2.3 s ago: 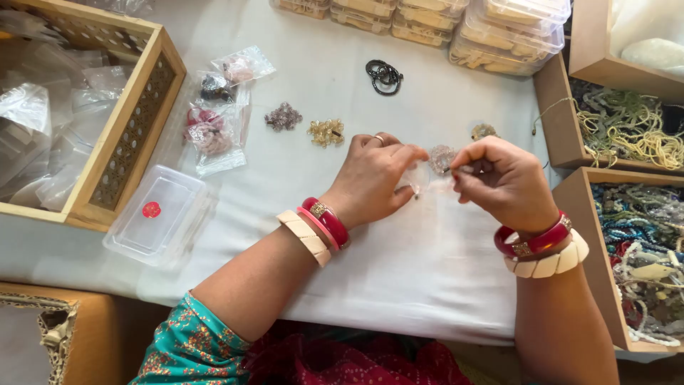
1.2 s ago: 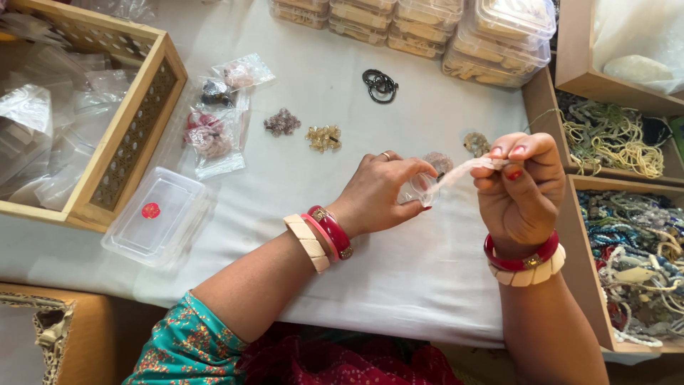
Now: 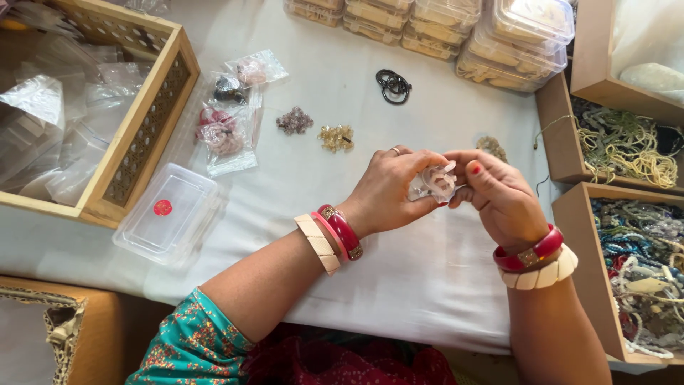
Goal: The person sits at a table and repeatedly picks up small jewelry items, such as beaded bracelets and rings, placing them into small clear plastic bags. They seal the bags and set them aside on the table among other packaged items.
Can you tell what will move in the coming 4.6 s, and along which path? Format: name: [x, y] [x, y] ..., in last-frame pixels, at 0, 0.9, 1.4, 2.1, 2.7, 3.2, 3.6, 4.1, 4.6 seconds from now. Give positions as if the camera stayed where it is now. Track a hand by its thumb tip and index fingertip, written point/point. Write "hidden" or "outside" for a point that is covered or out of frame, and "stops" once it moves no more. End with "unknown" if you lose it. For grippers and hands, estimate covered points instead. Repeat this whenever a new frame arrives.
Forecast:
small clear zip bag: [430, 185] [427, 191] [434, 174] [434, 172] [438, 180] [448, 177] [332, 70] [272, 77] [272, 77]
pale pink bead bracelet: [439, 182] [421, 202] [431, 179] [434, 177] [434, 185] [445, 180] [328, 75] [298, 78] [266, 81]
left hand: [439, 202]/[444, 165] [430, 175]/[463, 168] [435, 189]/[441, 170] [435, 185]/[428, 169] [430, 194]/[428, 168] [433, 187]/[430, 162] [324, 66]/[322, 51] [199, 16]/outside outside
right hand: [477, 164]/[447, 158] [444, 188]/[453, 175] [462, 168]/[457, 164] [458, 168]/[456, 168] [455, 169]/[452, 166] [472, 157]/[472, 157] [462, 154]/[462, 139] [452, 159]/[457, 142] [452, 156]/[463, 144]

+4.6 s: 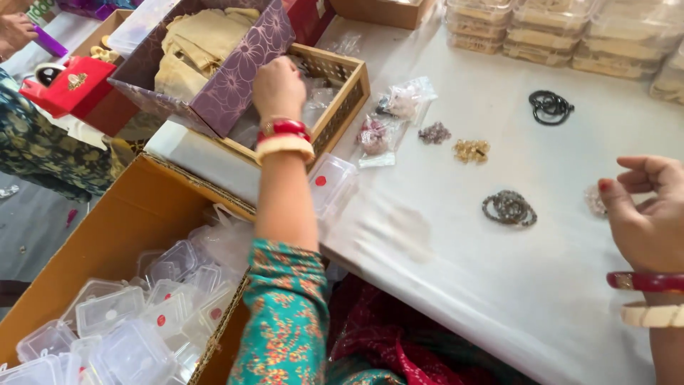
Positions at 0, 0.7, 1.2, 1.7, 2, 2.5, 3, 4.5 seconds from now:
small clear zip bag: hidden [294, 52] [539, 193] [530, 189] [535, 200] [533, 207] [547, 209] [527, 203]
left hand: [295, 70]/[294, 72] [285, 53]/[280, 58] [530, 177]/[531, 155] [541, 197]/[535, 166] [534, 188]/[538, 173] [543, 199]/[549, 174] [541, 197]/[542, 192] [543, 223]/[554, 190]
right hand: [607, 179]/[629, 167] [633, 172]/[653, 163] [589, 179]/[582, 155] [552, 197]/[560, 200] [549, 190]/[560, 203] [552, 190]/[569, 210] [572, 196]/[560, 190] [570, 227]/[536, 211]

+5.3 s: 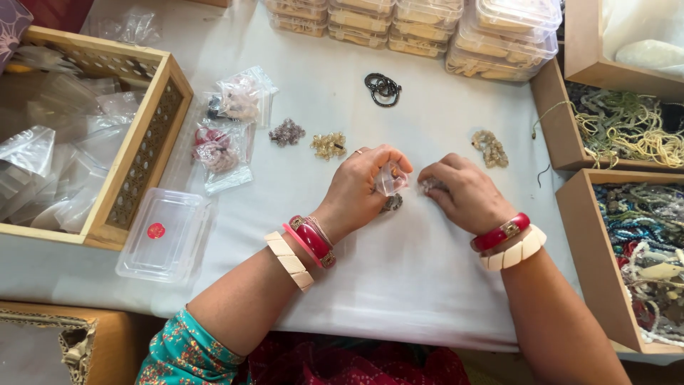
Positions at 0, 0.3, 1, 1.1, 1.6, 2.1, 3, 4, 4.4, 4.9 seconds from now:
small clear zip bag: [390, 180] [391, 186] [401, 192] [401, 192] [399, 195] [394, 184] [403, 176] [417, 163] [416, 170] [412, 161]
pale pink chip bracelet: [431, 184] [436, 175] [403, 187] [403, 186] [393, 192] [392, 191] [401, 180] [414, 167] [417, 176] [412, 165]
left hand: [400, 183]/[404, 168] [392, 185]/[407, 169] [423, 203]/[417, 176] [422, 204]/[419, 177] [422, 210]/[425, 178] [417, 200]/[416, 145] [404, 190]/[411, 139] [407, 182]/[396, 173] [411, 183]/[406, 175] [403, 168]/[392, 166]
right hand: [429, 192]/[422, 175] [426, 181]/[423, 170] [403, 192]/[417, 176] [406, 191]/[418, 174] [401, 235]/[408, 187] [387, 222]/[384, 185] [402, 193]/[412, 184] [437, 164]/[436, 159] [441, 159]/[443, 157] [434, 161]/[435, 159]

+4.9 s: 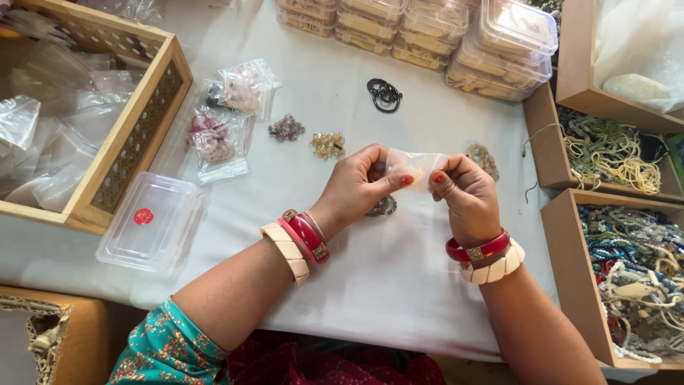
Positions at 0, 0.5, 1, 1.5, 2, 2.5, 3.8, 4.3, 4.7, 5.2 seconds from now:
small clear zip bag: [415, 170] [415, 175] [413, 164] [414, 169] [409, 164] [426, 166] [405, 153] [420, 135] [314, 76] [242, 67]
pale pink chip bracelet: [414, 174] [412, 179] [405, 170] [410, 174] [404, 169] [423, 170] [406, 158] [421, 139] hidden hidden
left hand: [407, 176]/[395, 173] [410, 186]/[399, 178] [408, 187]/[401, 173] [409, 183]/[399, 182] [398, 175]/[388, 154] [380, 156]/[368, 126] [370, 150]/[363, 120] [387, 141]/[389, 147] [313, 91]/[303, 84] [238, 67]/[232, 50]
right hand: [437, 172]/[437, 170] [433, 172]/[436, 175] [429, 178]/[430, 175] [430, 176]/[423, 177] [413, 187]/[412, 166] [423, 180]/[430, 148] [422, 166]/[426, 139] [432, 153]/[438, 154] [402, 184]/[408, 159] [412, 179]/[417, 162]

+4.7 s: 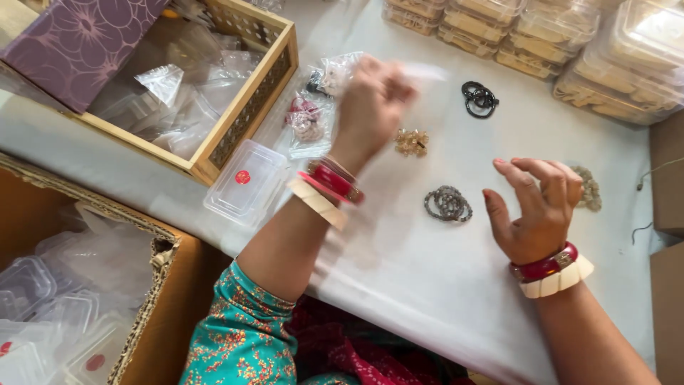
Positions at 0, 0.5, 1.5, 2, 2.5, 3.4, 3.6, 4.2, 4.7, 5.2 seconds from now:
small clear zip bag: [415, 77] [352, 64] hidden hidden [341, 80] stops
small clear zip bag: hidden hidden hidden [300, 83] [479, 143] [466, 147] [482, 143] [485, 144] [482, 143] [474, 146]
left hand: [412, 89]/[404, 82] [350, 63]/[348, 49] [498, 150]/[501, 121] [486, 135]/[487, 117] [482, 135]/[485, 118] [471, 109]/[457, 128] [480, 109]/[465, 97] [484, 141]/[486, 136] [480, 142]/[479, 141] [485, 148]/[469, 151]
right hand: [485, 190]/[497, 164] [497, 186]/[506, 169] [243, 117]/[229, 99] [326, 66]/[321, 64] [511, 135]/[508, 127] [485, 151]/[488, 129] [491, 149]/[501, 128] [475, 160]/[509, 116] [474, 161]/[507, 116] [469, 165]/[480, 141]

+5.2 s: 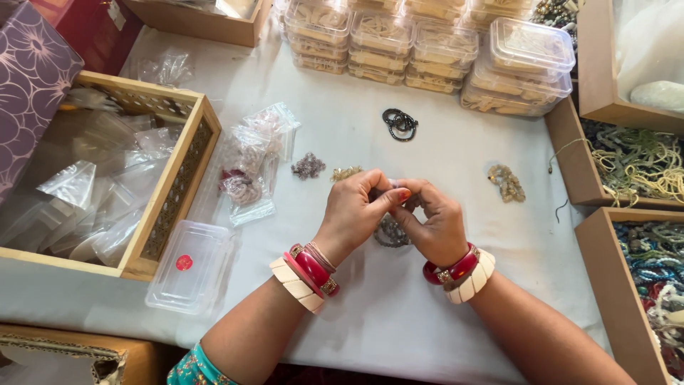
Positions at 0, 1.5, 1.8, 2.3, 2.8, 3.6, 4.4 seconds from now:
small clear zip bag: [391, 190] [378, 181] [380, 185] [405, 204] [400, 197] [406, 184] [414, 196]
beige-green stone bracelet: [507, 183] [499, 171] [477, 176] [420, 193] [398, 196] [408, 185] [415, 196]
left hand: [401, 192]/[388, 196] [382, 188]/[381, 161] [385, 196]/[385, 167] [413, 222]/[412, 183] [414, 213]/[405, 169] [415, 205]/[413, 189] [417, 210]/[415, 191]
right hand: [392, 208]/[396, 183] [489, 187]/[501, 161] [476, 182]/[476, 170] [431, 189]/[430, 172] [427, 188]/[426, 171] [433, 183]/[434, 178] [437, 176]/[435, 176]

